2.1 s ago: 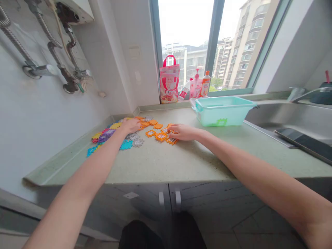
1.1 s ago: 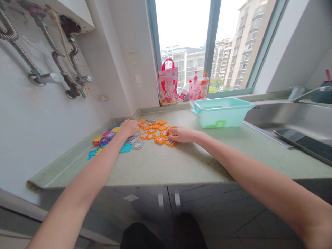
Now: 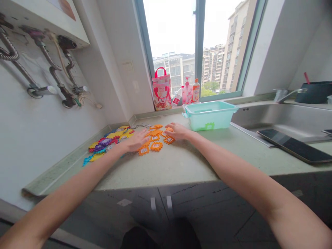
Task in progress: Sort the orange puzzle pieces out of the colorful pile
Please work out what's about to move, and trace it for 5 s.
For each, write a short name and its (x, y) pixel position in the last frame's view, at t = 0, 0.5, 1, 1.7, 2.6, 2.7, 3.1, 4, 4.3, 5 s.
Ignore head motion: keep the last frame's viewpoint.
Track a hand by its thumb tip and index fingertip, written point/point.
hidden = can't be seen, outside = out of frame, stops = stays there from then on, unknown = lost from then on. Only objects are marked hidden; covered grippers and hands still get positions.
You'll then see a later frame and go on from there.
bunch of orange puzzle pieces: (151, 134) (161, 136) (160, 134) (156, 137) (154, 136) (154, 134) (155, 138) (153, 135) (153, 138) (141, 150)
bunch of orange puzzle pieces: (169, 134) (170, 137) (172, 137) (169, 135) (168, 131) (171, 127) (176, 133) (177, 131) (176, 132) (167, 134)
left hand: (149, 138)/(150, 132) (161, 129)/(164, 127) (159, 128)/(164, 125) (150, 140)/(157, 137) (153, 142)/(151, 137) (153, 139)/(151, 133) (152, 142)/(154, 137) (156, 136)/(152, 135) (156, 141)/(153, 138) (139, 155)/(142, 148)
right hand: (165, 132)/(165, 128) (165, 132)/(167, 129) (168, 131)/(169, 128) (167, 135)/(165, 133) (167, 133)/(165, 130) (169, 128)/(168, 126) (173, 132)/(174, 131) (172, 130)/(175, 128) (173, 132)/(174, 130) (165, 137)/(167, 135)

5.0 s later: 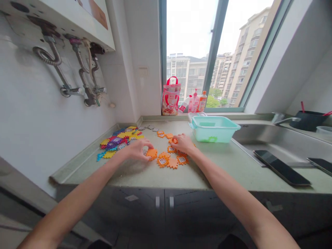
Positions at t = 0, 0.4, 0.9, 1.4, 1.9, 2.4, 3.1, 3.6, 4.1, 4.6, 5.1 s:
bunch of orange puzzle pieces: (151, 154) (150, 154) (151, 149) (164, 142) (164, 143) (164, 144) (163, 142) stops
bunch of orange puzzle pieces: (174, 141) (172, 143) (174, 143) (175, 148) (177, 150) (175, 159) (165, 157) (165, 156) (160, 166) (163, 165) (164, 168)
left hand: (150, 158)/(152, 152) (150, 162)/(155, 152) (153, 156)/(149, 150) (166, 146)/(165, 142) (165, 147)/(168, 142) (166, 147)/(170, 143) (165, 144)/(168, 143) (165, 144)/(168, 143) (164, 143)/(167, 142) (168, 140)/(166, 133) (168, 145)/(166, 137)
right hand: (172, 144)/(173, 142) (171, 145)/(173, 141) (173, 143)/(173, 139) (175, 151)/(170, 148) (176, 155)/(171, 149) (175, 165)/(168, 159) (169, 165)/(158, 155) (166, 161)/(158, 155) (160, 172)/(158, 166) (158, 170)/(158, 165) (160, 175)/(159, 167)

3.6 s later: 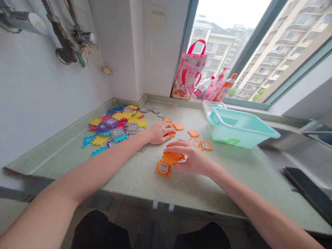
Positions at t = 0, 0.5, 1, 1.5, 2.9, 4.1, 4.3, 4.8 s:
bunch of orange puzzle pieces: (170, 133) (169, 131) (168, 130) (170, 130) (169, 123) stops
bunch of orange puzzle pieces: (173, 157) (164, 167) (168, 166) (169, 171) (206, 141) (195, 130) (197, 127) (193, 136)
left hand: (172, 137)/(175, 135) (171, 135)/(174, 134) (176, 132)/(174, 121) (175, 139)/(174, 127) (172, 129)/(170, 123) stops
right hand: (174, 163)/(164, 154) (163, 175)/(162, 166) (162, 174)/(162, 165) (163, 180)/(163, 169) (204, 148)/(202, 140) (189, 133)/(193, 128) (192, 130)/(194, 125) (189, 142)/(191, 134)

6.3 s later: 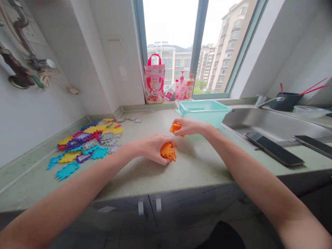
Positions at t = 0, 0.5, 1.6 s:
bunch of orange puzzle pieces: (168, 151) (139, 125) (141, 132)
bunch of orange puzzle pieces: (176, 128) (163, 132) (206, 94)
left hand: (166, 161)/(173, 152) (140, 134)/(141, 131) (142, 138)/(142, 133)
right hand: (175, 135)/(175, 130) (160, 138)/(159, 130) (201, 99)/(206, 90)

